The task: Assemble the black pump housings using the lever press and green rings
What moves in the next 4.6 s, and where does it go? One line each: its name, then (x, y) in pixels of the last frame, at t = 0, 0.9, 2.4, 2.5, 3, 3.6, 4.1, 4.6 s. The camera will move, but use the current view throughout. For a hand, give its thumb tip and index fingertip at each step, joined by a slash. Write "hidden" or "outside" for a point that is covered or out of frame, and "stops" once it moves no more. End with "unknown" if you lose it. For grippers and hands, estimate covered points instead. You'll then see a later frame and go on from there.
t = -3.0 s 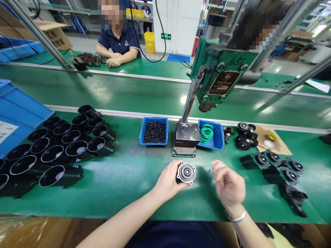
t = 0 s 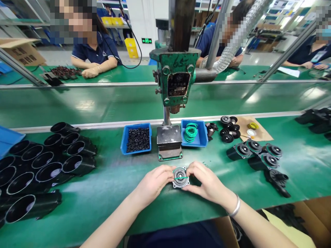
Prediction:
black pump housing: (180, 178) (216, 178) (255, 164) stops
black rotor with impeller: (210, 130) (210, 130) (206, 164) (191, 183) (162, 175) (165, 174) (169, 168) (165, 175)
left hand: (171, 179)/(175, 180) (185, 196)/(191, 177) (183, 190)/(186, 171) (184, 190)/(187, 176) (158, 180)/(160, 175) (140, 143)/(143, 139) (144, 148)/(145, 145) (157, 174)/(158, 171)
right hand: (185, 190)/(187, 178) (214, 182)/(214, 171) (199, 151)/(201, 136) (185, 162)/(180, 150) (168, 181)/(166, 172) (169, 178)/(171, 169) (172, 172)/(176, 165) (173, 181)/(174, 173)

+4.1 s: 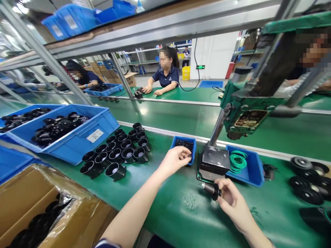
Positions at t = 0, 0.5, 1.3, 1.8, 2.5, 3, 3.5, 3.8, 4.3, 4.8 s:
black pump housing: (116, 172) (116, 172) (116, 172) (116, 172) (164, 196) (173, 191) (186, 202) (194, 205) (205, 205) (210, 205)
black rotor with impeller: (212, 189) (208, 195) (216, 191) (210, 199) (212, 189) (214, 190) (209, 214) (213, 209) (212, 207) (212, 204)
left hand: (189, 159)/(191, 156) (200, 190)/(201, 187) (207, 190)/(205, 170) (198, 224)/(198, 179) (162, 208)/(162, 174) (181, 191)/(174, 186) (189, 198)/(190, 193) (194, 207)/(194, 194) (215, 220)/(211, 191) (213, 219)/(209, 194)
right hand: (215, 196)/(220, 190) (215, 205)/(218, 198) (221, 203)/(225, 198) (216, 210)/(220, 202) (216, 198)/(221, 193) (220, 201)/(226, 196) (210, 222)/(215, 214) (213, 220)/(214, 211) (198, 200)/(198, 184) (238, 203)/(220, 197)

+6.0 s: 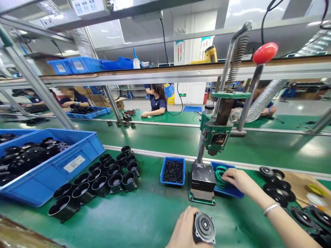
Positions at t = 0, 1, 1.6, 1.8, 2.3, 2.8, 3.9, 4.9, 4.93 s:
black pump housing: (204, 228) (204, 225) (206, 226) (203, 227) (282, 212) stops
black rotor with impeller: (205, 226) (205, 222) (208, 222) (205, 224) hidden hidden (286, 210) stops
black rotor with impeller: hidden hidden hidden hidden hidden (245, 178) (199, 224) stops
green rubber ring: (221, 176) (205, 224) (207, 225) hidden hidden hidden hidden hidden hidden
left hand: outside/(201, 218) (197, 221)/(200, 222) (193, 237)/(202, 220) (193, 227)/(196, 201) (193, 224)/(199, 206) (190, 231)/(199, 209) (199, 233)/(201, 229) (194, 223)/(194, 222) (192, 220)/(193, 221)
right hand: (221, 176)/(225, 181) (213, 242)/(213, 228) (214, 240)/(211, 224) (205, 243)/(202, 217) (272, 202)/(272, 192) (241, 176)/(246, 176) (206, 228)/(201, 215) (206, 231)/(204, 225) (206, 231)/(205, 225)

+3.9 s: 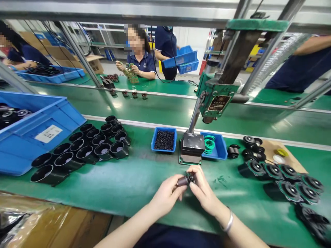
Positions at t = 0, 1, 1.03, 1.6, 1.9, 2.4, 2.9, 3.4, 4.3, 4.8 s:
black rotor with impeller: (186, 180) (188, 179) (188, 178) (188, 172) (189, 172) (189, 172) (192, 171) (193, 170) stops
left hand: (185, 186)/(187, 183) (181, 179)/(181, 178) (180, 177)/(180, 178) (169, 133)/(171, 136) (169, 134)/(171, 134) (179, 163)/(177, 162) (187, 164)/(185, 167) (188, 167)/(184, 167) (187, 167)/(186, 166) (189, 169)/(187, 157)
right hand: (192, 182)/(188, 174) (191, 184)/(190, 180) (191, 184)/(190, 180) (194, 173)/(193, 170) (194, 172)/(194, 169) (195, 174)/(196, 170) (197, 178)/(198, 174) (197, 178)/(199, 173) (199, 179)/(199, 175) (200, 178)/(202, 173)

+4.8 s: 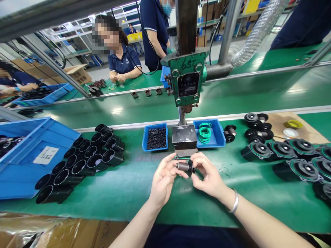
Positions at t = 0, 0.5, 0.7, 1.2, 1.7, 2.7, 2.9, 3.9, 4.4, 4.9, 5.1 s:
black pump housing: (112, 158) (112, 158) (112, 158) (112, 158) (112, 158) (112, 158) (112, 158) (144, 171) (156, 182) (160, 180) (166, 180)
black rotor with impeller: (186, 167) (184, 169) (183, 167) (183, 168) (183, 168) (183, 167) (184, 170) (187, 170) (178, 187) (177, 183) (179, 181)
left hand: (176, 169)/(176, 154) (181, 169)/(180, 164) (180, 168)/(179, 164) (181, 168)/(178, 165) (180, 168)/(177, 166) (179, 166)/(176, 164) (183, 171)/(180, 169) (151, 176)/(140, 164) (148, 175)/(154, 175) (158, 177)/(159, 172) (164, 178)/(162, 172)
right hand: (193, 175)/(194, 170) (191, 177)/(190, 169) (191, 175)/(190, 166) (190, 173)/(189, 164) (190, 172)/(189, 166) (195, 174)/(189, 164) (189, 176)/(190, 168) (190, 171)/(192, 166) (185, 190)/(187, 183) (180, 189)/(184, 179) (179, 190)/(180, 180)

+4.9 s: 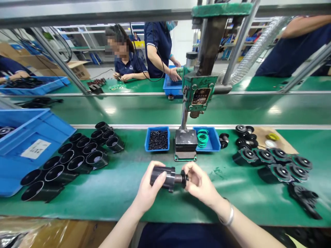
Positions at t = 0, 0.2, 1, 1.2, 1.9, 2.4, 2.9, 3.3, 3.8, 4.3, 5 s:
black pump housing: (163, 178) (170, 178) (170, 183) (171, 181) (181, 174) stops
black rotor with impeller: (181, 179) (183, 177) hidden hidden (183, 173) stops
green rubber ring: hidden hidden hidden hidden hidden hidden hidden hidden (201, 136) (203, 141) (184, 178)
left hand: (164, 172)/(164, 169) (169, 174)/(167, 170) (183, 175)/(183, 165) unknown
right hand: (184, 184)/(187, 176) (182, 185)/(184, 177) (159, 190)/(153, 167) (164, 178)/(157, 162) (208, 167)/(199, 170) (208, 145)/(208, 143) (202, 140)/(205, 141) (202, 139)/(204, 138) (205, 138)/(202, 137) (204, 146)/(206, 146) (189, 187)/(189, 181)

